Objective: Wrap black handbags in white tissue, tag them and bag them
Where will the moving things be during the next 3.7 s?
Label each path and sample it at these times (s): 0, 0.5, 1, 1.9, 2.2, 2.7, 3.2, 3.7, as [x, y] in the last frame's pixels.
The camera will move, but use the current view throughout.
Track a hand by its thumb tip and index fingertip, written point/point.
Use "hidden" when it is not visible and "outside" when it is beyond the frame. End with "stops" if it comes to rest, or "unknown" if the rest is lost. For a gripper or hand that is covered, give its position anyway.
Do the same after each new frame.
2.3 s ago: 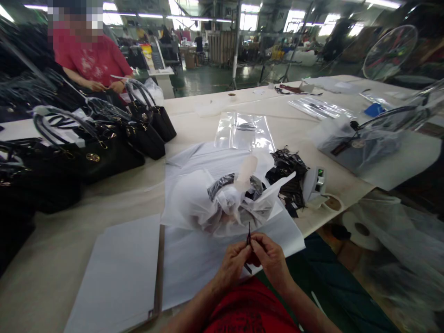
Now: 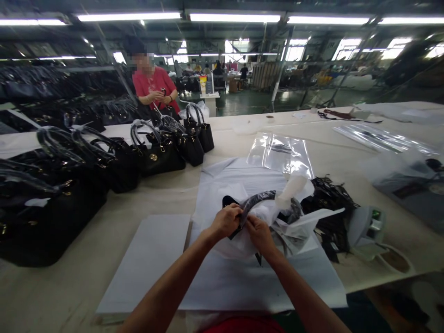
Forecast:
black hang tag with string: [259, 257] [252, 265] [248, 254] [246, 234] [245, 229] [246, 228] [240, 230] [229, 274]
left hand: [239, 218]/[246, 218] [232, 217]/[233, 218] [226, 240]/[232, 245] [241, 262]/[237, 261] [247, 273]/[250, 250] [245, 255]/[247, 245] [235, 248]/[233, 243] [220, 302]/[228, 300]
right hand: [243, 219]/[237, 218] [244, 238]/[246, 237] [243, 236]/[246, 233] [246, 240]/[247, 237] [245, 236]/[245, 235] [241, 247]/[235, 243] [245, 244]/[249, 250] [250, 243]/[242, 258]

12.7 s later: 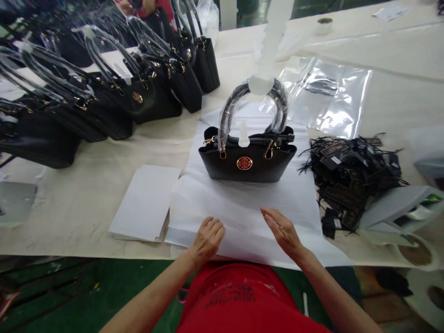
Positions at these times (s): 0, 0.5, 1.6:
white tissue sheet: [246, 213] [257, 220] [233, 173]
left hand: [222, 233]/[229, 234] [217, 189]/[224, 191] [244, 169]/[246, 170]
right hand: [265, 220]/[258, 211] [269, 205]/[258, 205] [252, 107]/[254, 110]

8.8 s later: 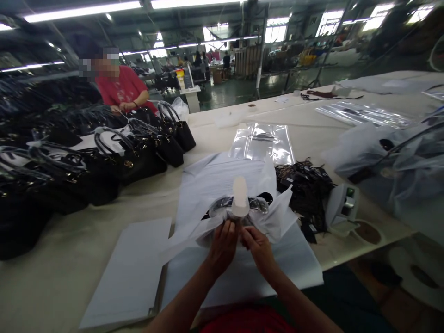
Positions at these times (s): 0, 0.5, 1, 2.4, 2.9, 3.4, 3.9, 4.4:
black handbag with gold emblem: [236, 225] [238, 222] [239, 221] [241, 228] [244, 241] stops
white tissue sheet: [246, 227] [241, 226] [238, 224] [242, 225] [249, 240] stops
black hang tag with string: hidden hidden hidden hidden hidden [323, 198] [315, 207] [317, 207]
left hand: [234, 238]/[238, 225] [231, 238]/[237, 226] [229, 237]/[237, 225] [237, 194]/[231, 195] unknown
right hand: [241, 231]/[240, 239] [235, 215]/[239, 231] [237, 220]/[239, 230] [305, 220]/[300, 218] [309, 209]/[304, 205] [315, 191]/[314, 194] [317, 203]/[316, 208] [319, 203]/[317, 207]

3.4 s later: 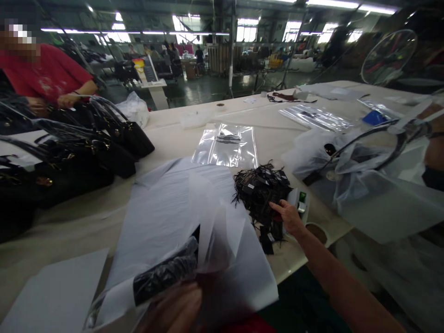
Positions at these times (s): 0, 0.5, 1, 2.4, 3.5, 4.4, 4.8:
black handbag with gold emblem: [166, 291] [166, 291] [166, 291] [166, 291] outside [152, 314] [150, 318]
white tissue sheet: [205, 264] [205, 264] [205, 264] [205, 264] [169, 303] [174, 307] [173, 310]
black hang tag with string: [275, 209] [262, 227] [264, 226] [221, 322] outside hidden hidden
right hand: [268, 203]/[268, 204] [261, 224]/[263, 227] [264, 223]/[265, 225] outside/[208, 312] [182, 326]/[191, 319] [133, 317]/[133, 327] [140, 311]/[140, 313]

